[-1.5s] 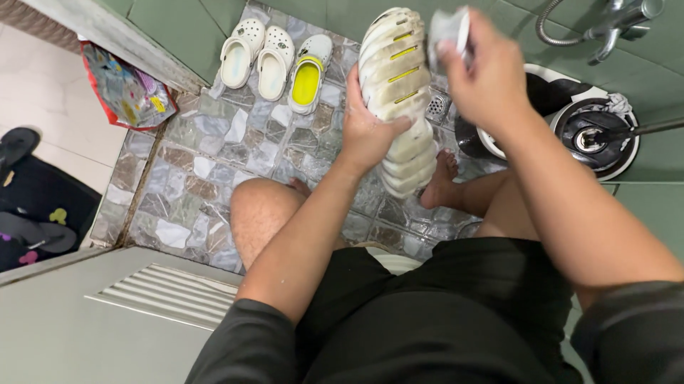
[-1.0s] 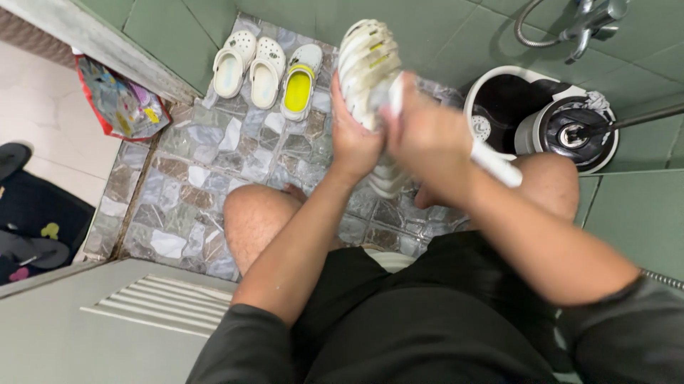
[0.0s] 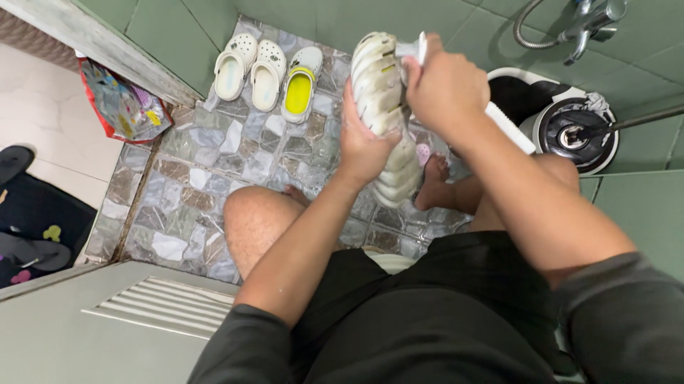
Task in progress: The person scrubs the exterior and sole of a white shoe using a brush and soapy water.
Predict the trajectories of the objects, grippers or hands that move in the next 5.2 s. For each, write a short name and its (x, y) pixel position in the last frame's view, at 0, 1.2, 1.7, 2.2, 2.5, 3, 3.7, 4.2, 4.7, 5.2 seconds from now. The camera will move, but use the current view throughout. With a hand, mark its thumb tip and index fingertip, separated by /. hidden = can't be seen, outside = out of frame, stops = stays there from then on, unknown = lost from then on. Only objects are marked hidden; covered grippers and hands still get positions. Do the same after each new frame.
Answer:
white shoe with ribbed sole: (385, 113) (386, 115) (379, 114) (365, 103) (364, 98) (380, 111) (382, 109) (386, 107) (386, 110) (380, 117)
white long-handled scrub brush: (468, 94) (473, 83) (467, 91) (444, 132) (446, 138) (463, 114) (466, 93) (481, 71) (488, 73) (471, 94)
left hand: (392, 121)/(344, 75) (396, 134)/(352, 77) (394, 138)/(349, 79) (387, 122)/(340, 77) (384, 127)/(333, 74) (389, 127)/(342, 75) (387, 130)/(345, 71) (394, 135)/(350, 71) (396, 139)/(361, 70) (397, 140)/(362, 73)
right hand: (390, 83)/(415, 52) (402, 61)/(433, 31) (400, 59)/(431, 28) (390, 83)/(417, 46) (392, 111)/(413, 65) (391, 108)/(413, 60) (399, 95)/(419, 48) (406, 57)/(432, 18) (418, 55)/(439, 23) (408, 58)/(431, 13)

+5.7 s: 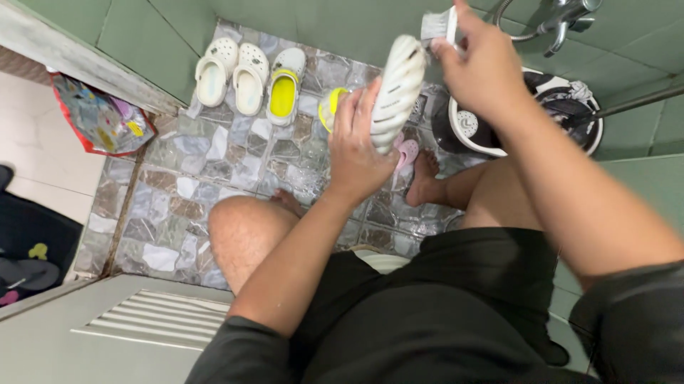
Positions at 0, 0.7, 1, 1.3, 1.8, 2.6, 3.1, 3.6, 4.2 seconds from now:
white shoe with ribbed sole: (393, 100) (382, 101) (376, 84) (357, 106) (346, 117) (366, 113) (374, 111) (372, 107) (377, 113)
white long-handled scrub brush: (457, 45) (427, 126) (412, 130) (436, 135) (438, 113) (438, 98) (440, 101) (460, 137) (486, 107)
left hand: (398, 141)/(372, 80) (397, 131)/(365, 101) (389, 118)/(359, 86) (382, 120)/(366, 92) (386, 116)/(370, 97) (388, 127)/(375, 103) (387, 120)/(371, 95) (387, 122)/(367, 96) (390, 125)/(372, 102)
right hand: (435, 52)/(449, 12) (426, 88)/(416, 93) (388, 118)/(405, 92) (388, 104)/(416, 59) (378, 110)/(406, 76) (392, 96)/(427, 68) (401, 92)/(434, 69) (394, 90)/(432, 76) (395, 87)/(432, 74)

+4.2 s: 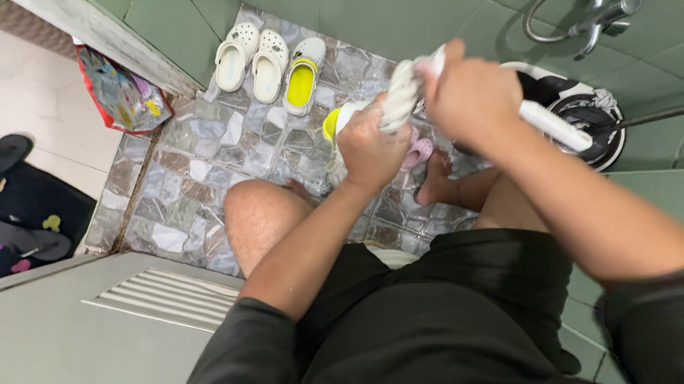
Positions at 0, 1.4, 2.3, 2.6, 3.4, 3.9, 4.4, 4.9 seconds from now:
white shoe with ribbed sole: (391, 105) (392, 99) (373, 94) (376, 117) (376, 112) (379, 125) (371, 108) (375, 96)
white long-handled scrub brush: (502, 102) (480, 94) (436, 150) (455, 133) (438, 114) (431, 108) (463, 102) (481, 85)
left hand: (403, 117)/(387, 92) (391, 109)/(385, 90) (354, 87)/(357, 83) (354, 90)/(353, 83) (356, 85)/(354, 82) (362, 91)/(359, 91) (381, 102)/(362, 86) (394, 105)/(368, 86)
right hand: (411, 78)/(450, 67) (408, 71)/(445, 53) (378, 116)/(413, 79) (390, 129)/(410, 101) (386, 122)/(416, 90) (388, 89)/(417, 71) (392, 53)/(427, 42) (387, 63)/(428, 48)

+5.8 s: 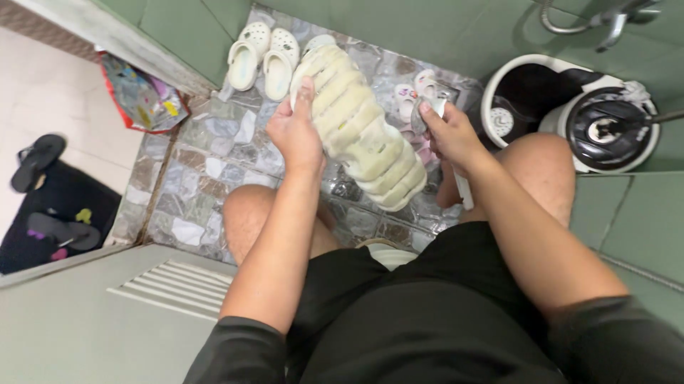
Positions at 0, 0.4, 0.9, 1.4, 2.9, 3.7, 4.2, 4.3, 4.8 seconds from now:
white shoe with ribbed sole: (357, 126) (346, 125) (398, 91) (380, 106) (405, 99) (393, 111) (398, 114) (395, 113) (389, 109)
white long-handled scrub brush: (449, 144) (414, 140) (441, 104) (428, 132) (467, 135) (524, 105) (529, 102) (501, 136) (491, 156)
left hand: (311, 82)/(315, 77) (299, 69)/(308, 70) (357, 59)/(352, 36) (409, 150)/(343, 111) (411, 145)/(361, 96) (408, 155)/(350, 95) (411, 155)/(355, 96) (414, 157)/(354, 98) (406, 153)/(345, 95)
right hand: (421, 103)/(420, 111) (375, 134)/(371, 113) (420, 97)/(398, 80) (406, 115)/(401, 105) (406, 106)/(428, 78) (440, 103)/(458, 59) (437, 101)/(457, 60) (444, 105)/(461, 68) (431, 120)/(452, 85)

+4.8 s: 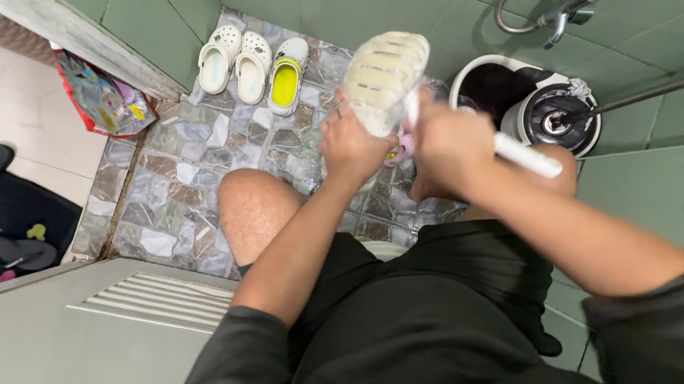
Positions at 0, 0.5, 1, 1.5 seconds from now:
white shoe with ribbed sole: (379, 98) (382, 106) (384, 112) (384, 85)
white long-handled scrub brush: (481, 139) (474, 119) (485, 117) (487, 35)
right hand: (421, 107)/(439, 71) (419, 101)/(427, 57) (429, 94)/(440, 57) (467, 43)/(478, 18)

